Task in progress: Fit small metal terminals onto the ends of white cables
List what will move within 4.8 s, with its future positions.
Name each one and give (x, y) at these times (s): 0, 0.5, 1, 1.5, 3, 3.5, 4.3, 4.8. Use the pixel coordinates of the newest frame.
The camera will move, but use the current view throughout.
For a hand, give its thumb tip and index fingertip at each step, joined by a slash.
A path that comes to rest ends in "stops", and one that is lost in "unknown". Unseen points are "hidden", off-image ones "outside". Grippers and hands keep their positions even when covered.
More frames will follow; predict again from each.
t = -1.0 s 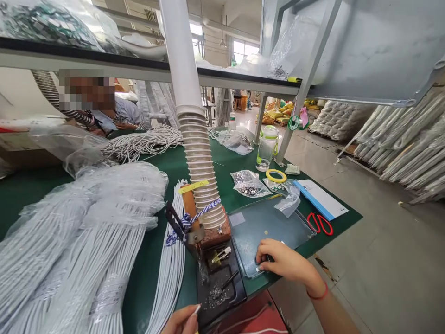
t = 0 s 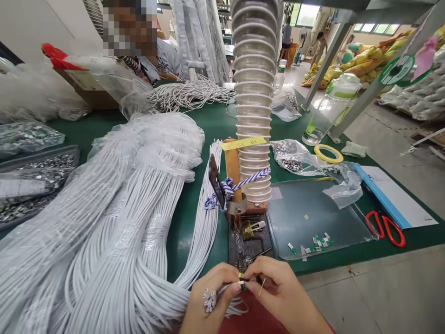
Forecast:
bunch of white cables: (209, 300) (211, 308) (207, 303) (206, 300) (212, 284) (210, 283) (211, 286) (210, 288)
small green connector with metal tip: (244, 286) (247, 293) (248, 280) (243, 273) (245, 269) (241, 264) (245, 269) (245, 268)
thin solder wire: (261, 287) (262, 288) (258, 275) (257, 286) hidden hidden (255, 265) (256, 271)
left hand: (238, 282)/(242, 295) (243, 289)/(245, 300) (238, 283)/(245, 290) (235, 279)/(241, 290) (236, 268)/(238, 281) (233, 268)/(234, 279) (235, 269)/(239, 283) (234, 268)/(239, 282)
right hand: (248, 282)/(244, 288) (255, 293)/(249, 305) (252, 276)/(254, 282) (248, 276)/(242, 276) (254, 261)/(253, 274) (248, 267)/(246, 269) (258, 262)/(261, 272) (248, 266)/(250, 278)

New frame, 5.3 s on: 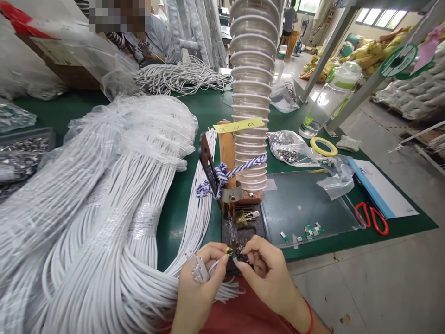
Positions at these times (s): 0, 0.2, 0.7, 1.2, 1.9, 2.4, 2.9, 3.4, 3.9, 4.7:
bunch of white cables: (200, 270) (201, 270) (208, 275) (203, 273) (197, 279) (201, 277) (202, 276) (201, 275) (191, 288) outside
small green connector with metal tip: (234, 258) (234, 252) (238, 250) (233, 251) (228, 253) (230, 252) (232, 252) (231, 253) (225, 257) (259, 306)
thin solder wire: (250, 265) (251, 267) (250, 260) (246, 251) (244, 256) (244, 251) (244, 252) (243, 253) (244, 260) hidden
left hand: (224, 256)/(226, 265) (226, 257)/(229, 267) (230, 258)/(233, 277) (226, 254)/(228, 276) (222, 259)/(225, 278) (225, 257)/(228, 275) (226, 256)/(230, 272) (225, 254)/(229, 274) (220, 264)/(222, 284) (233, 310)/(246, 323)
right hand: (240, 263)/(242, 262) (240, 256)/(238, 259) (245, 256)/(251, 257) (252, 248)/(251, 260) (244, 255)/(245, 262) (247, 251)/(247, 260) (242, 252)/(242, 262) (246, 253)/(247, 258) (245, 260)/(248, 265) (266, 326)/outside

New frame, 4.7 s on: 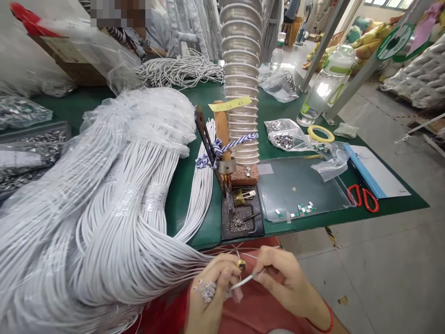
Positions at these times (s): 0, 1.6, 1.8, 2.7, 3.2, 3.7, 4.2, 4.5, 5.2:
bunch of white cables: (207, 290) (211, 333) outside outside (201, 332) (200, 255) (202, 245) stops
small green connector with metal tip: (256, 275) (297, 272) (297, 272) (297, 272) (297, 272) (297, 272) (297, 272) hidden hidden
small green connector with metal tip: hidden hidden hidden hidden hidden (280, 209) (264, 211) (238, 229) (235, 231)
thin solder wire: hidden hidden hidden hidden (279, 303) (280, 255) (280, 220) (254, 229) (243, 241)
left hand: (229, 265)/(240, 277) (245, 311)/outside unknown
right hand: (256, 275)/(258, 283) (235, 315)/(239, 313) (254, 307)/(245, 293) outside (252, 304)/(256, 314) (283, 214)/(280, 217) (270, 213)/(265, 217) (242, 226)/(245, 231) (237, 236)/(239, 232)

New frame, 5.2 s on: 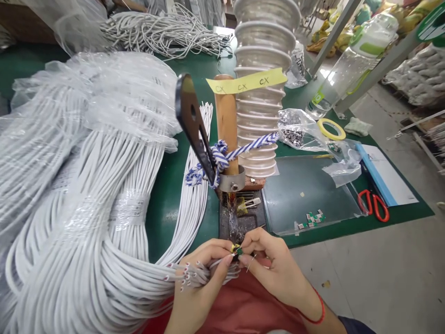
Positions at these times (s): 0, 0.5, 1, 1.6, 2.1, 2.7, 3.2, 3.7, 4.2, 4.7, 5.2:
bunch of white cables: (193, 275) (196, 275) (196, 266) (191, 266) (193, 261) (197, 267) (194, 269) (185, 271) (185, 269) (190, 301) (212, 301)
small green connector with metal tip: (238, 250) (240, 253) (238, 244) (237, 245) (236, 246) (237, 241) (236, 242) (232, 244) (233, 243) (237, 269) (295, 314)
thin solder wire: (249, 265) (251, 252) (246, 246) hidden hidden hidden (245, 245) hidden hidden hidden hidden
left hand: (228, 255)/(233, 266) (227, 253)/(232, 266) (226, 245)/(231, 258) (224, 246)/(229, 257) (224, 248)/(226, 257) (228, 249)/(232, 260) (225, 248)/(229, 268) (222, 245)/(228, 264) (221, 246)/(228, 262) (229, 276)/(235, 293) (242, 277)/(253, 295)
right hand: (241, 258)/(243, 253) (253, 249)/(263, 270) (253, 242)/(252, 255) (244, 244)/(248, 257) (244, 244)/(249, 252) (241, 243)/(243, 249) (247, 246)/(253, 250) (242, 245)/(243, 255) (242, 246)/(244, 255) (242, 277)/(245, 278) (285, 319)/(288, 322)

